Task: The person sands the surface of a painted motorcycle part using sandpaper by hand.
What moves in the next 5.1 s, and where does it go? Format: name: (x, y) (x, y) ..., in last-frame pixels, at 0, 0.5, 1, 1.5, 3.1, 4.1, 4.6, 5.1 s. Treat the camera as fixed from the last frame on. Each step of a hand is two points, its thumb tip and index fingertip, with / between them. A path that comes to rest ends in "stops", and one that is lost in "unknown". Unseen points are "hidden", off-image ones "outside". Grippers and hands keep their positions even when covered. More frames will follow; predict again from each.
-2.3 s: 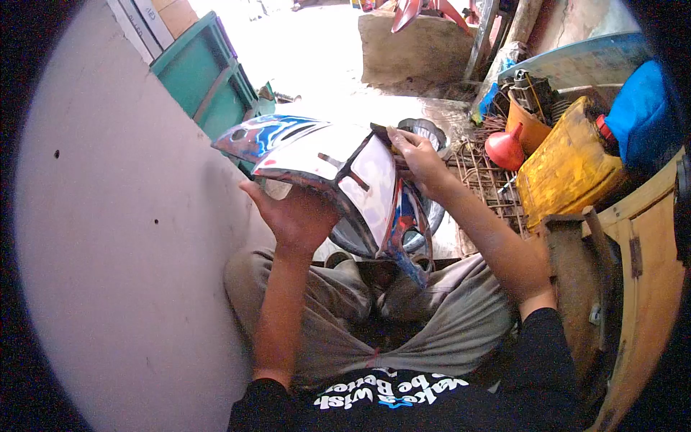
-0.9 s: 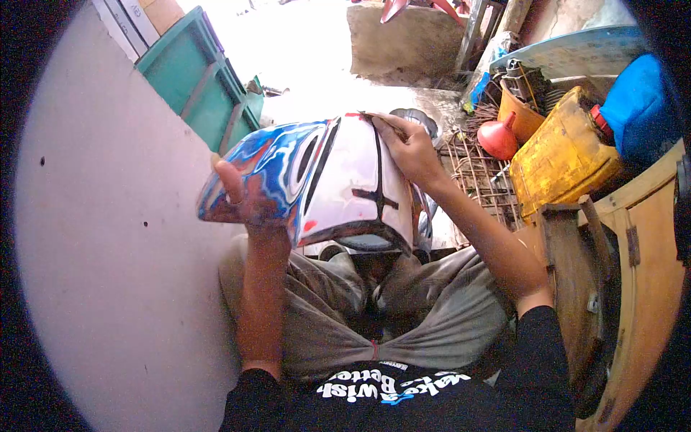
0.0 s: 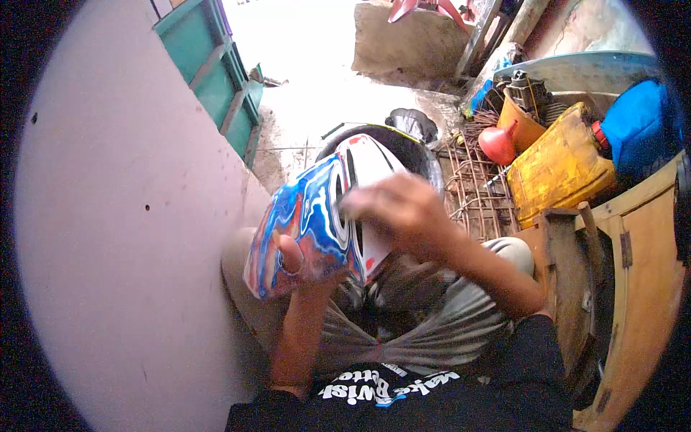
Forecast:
blue and white painted motorcycle fairing: (340, 216) (334, 210) (340, 205) (339, 179) (342, 217) (342, 215) (344, 213) (341, 204)
folded piece of sandpaper: (350, 207) (370, 157) (347, 170) (355, 155) (363, 183) (358, 197) (360, 177) (343, 220)
left hand: (263, 236)/(331, 194) (279, 257)/(322, 214) (310, 258)/(330, 217) (336, 216)/(333, 181) (249, 221)/(291, 189) (268, 214)/(336, 182) (280, 220)/(335, 187) (280, 221)/(337, 195)
right hand: (365, 219)/(350, 204) (378, 170)/(372, 154) (362, 195)/(347, 168) (376, 188)/(361, 157) (382, 200)/(355, 181) (372, 213)/(350, 200) (375, 203)/(357, 185) (362, 229)/(345, 213)

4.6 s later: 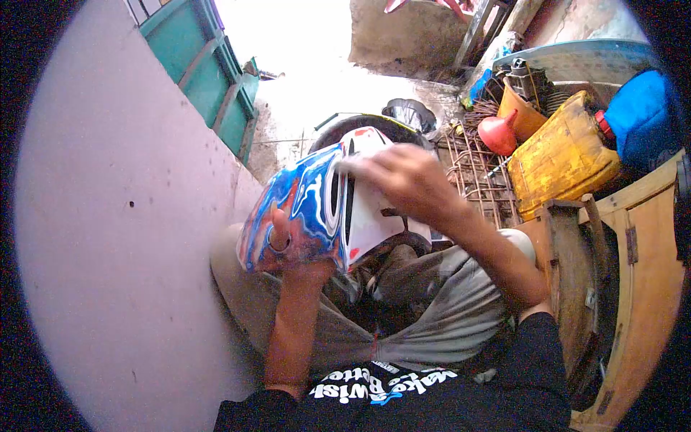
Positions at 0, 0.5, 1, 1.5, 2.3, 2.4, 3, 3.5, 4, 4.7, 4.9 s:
blue and white painted motorcycle fairing: (333, 205) (330, 196) (338, 194) (344, 208) (343, 190) (350, 213) (330, 208) (348, 209) (343, 195) (345, 198) (349, 212)
folded piece of sandpaper: (348, 167) (330, 212) (314, 240) (363, 147) (317, 237) (361, 155) (340, 192) (384, 156) (342, 231) (341, 238) (379, 166)
left hand: (265, 213)/(324, 178) (267, 215)/(326, 187) (271, 221)/(327, 184) (272, 223)/(324, 183) (283, 213)/(336, 200) (284, 240)/(334, 202) (271, 228)/(325, 184) (282, 230)/(336, 209) (278, 239)/(334, 196) (275, 246)/(335, 200) (268, 246)/(329, 196)
right hand: (364, 194)/(344, 176) (351, 222)/(333, 206) (339, 239)/(321, 226) (375, 165)/(362, 148) (346, 232)/(328, 222) (369, 165)/(356, 148) (356, 205)/(343, 188) (390, 175)/(388, 159) (367, 240)/(349, 228) (364, 249)/(344, 234) (391, 194)/(374, 173)

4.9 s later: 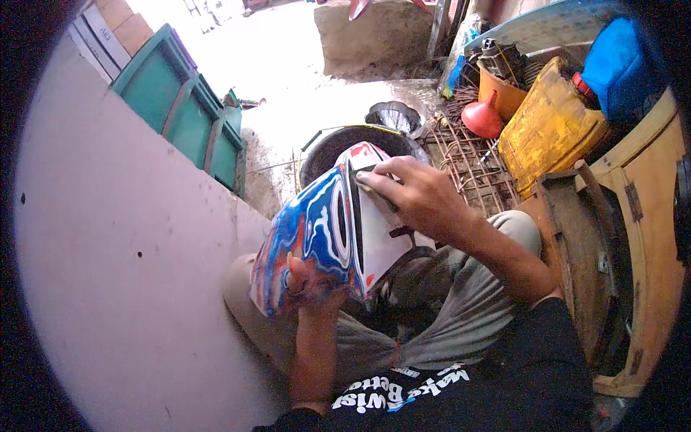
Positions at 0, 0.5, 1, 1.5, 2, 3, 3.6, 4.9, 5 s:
blue and white painted motorcycle fairing: (343, 227) (341, 222) (344, 225) (344, 219) (346, 224) (347, 226) (351, 226) (358, 230) (348, 230)
folded piece of sandpaper: (364, 178) (332, 281) (369, 177) (333, 285) (369, 176) (371, 190) (375, 176) (385, 170) (354, 225)
left hand: (272, 273)/(322, 215) (283, 260)/(325, 209) (280, 262)/(327, 220) (287, 262)/(321, 213) (278, 266)/(330, 222) (271, 256)/(331, 205) (284, 245)/(336, 198) (291, 254)/(326, 208) (287, 263)/(322, 212)
right hand: (380, 203)/(360, 185) (362, 296)/(342, 290) (382, 198)/(372, 184) (361, 294)/(342, 289) (382, 201)/(369, 188) (383, 209)/(369, 193) (385, 199)/(371, 185) (393, 179)/(387, 167) (373, 231)/(360, 222)

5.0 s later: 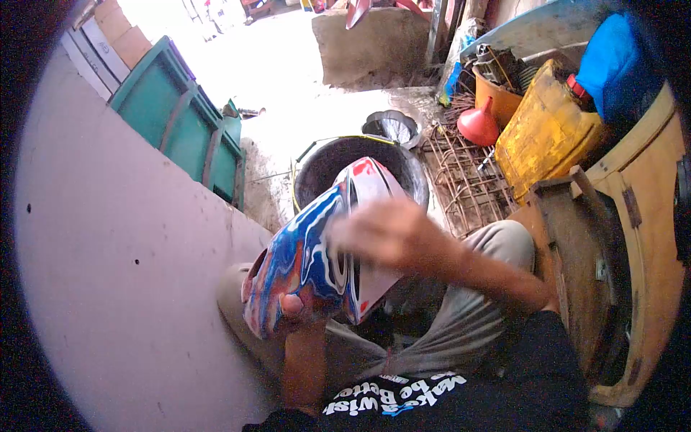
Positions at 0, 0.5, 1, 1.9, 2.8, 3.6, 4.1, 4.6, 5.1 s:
folded piece of sandpaper: (335, 238) (353, 189) (315, 292) (334, 242) (357, 198) (317, 306) (361, 187) (329, 265) (337, 229)
left hand: (268, 273)/(306, 225) (266, 259)/(301, 216) (268, 262)/(298, 220) (264, 273)/(292, 228) (269, 274)/(297, 225) (257, 271)/(288, 220) (276, 278)/(305, 221) (269, 285)/(301, 225) (267, 291)/(299, 228)
right hand: (354, 244)/(340, 234) (367, 206)/(351, 188) (343, 293)/(315, 284) (353, 252)/(336, 240) (369, 217)/(355, 201) (346, 299)/(326, 295) (372, 202)/(363, 190) (350, 268)/(333, 260) (355, 244)/(340, 233)

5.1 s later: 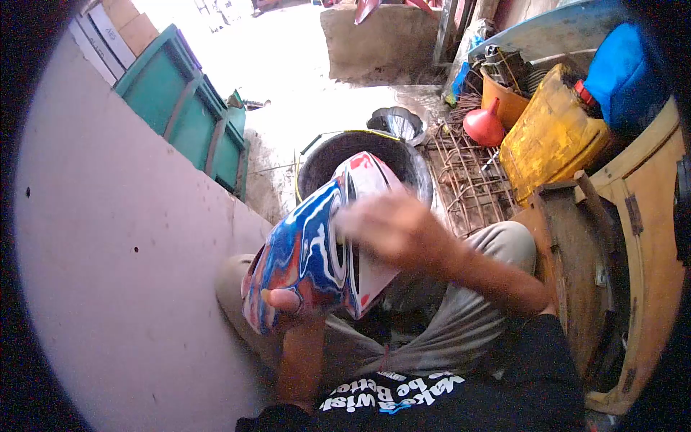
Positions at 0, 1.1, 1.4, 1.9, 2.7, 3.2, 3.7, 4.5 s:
folded piece of sandpaper: (341, 222) (335, 242) (346, 214) (332, 263) (357, 197) (333, 264) (355, 210) (344, 234)
left hand: (269, 283)/(303, 220) (272, 293)/(309, 214) (278, 300)/(314, 221) (274, 310)/(310, 222) (271, 293)/(311, 211) (268, 294)/(311, 212) (268, 296)/(311, 213) (265, 282)/(303, 213)
right hand: (359, 238)/(345, 226) (356, 250)/(338, 239) (364, 224)/(351, 214) (355, 265)/(336, 255) (372, 213)/(364, 199) (353, 267)/(340, 258) (370, 224)/(362, 210) (361, 249)/(352, 236)

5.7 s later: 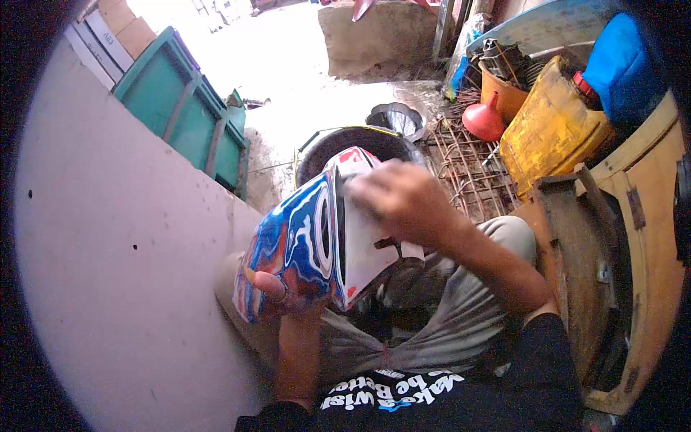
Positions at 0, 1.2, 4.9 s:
folded piece of sandpaper: (352, 189) (313, 291) (352, 186)
right hand: (361, 224)/(349, 210) (346, 270)/(328, 259) (364, 204)/(354, 189)

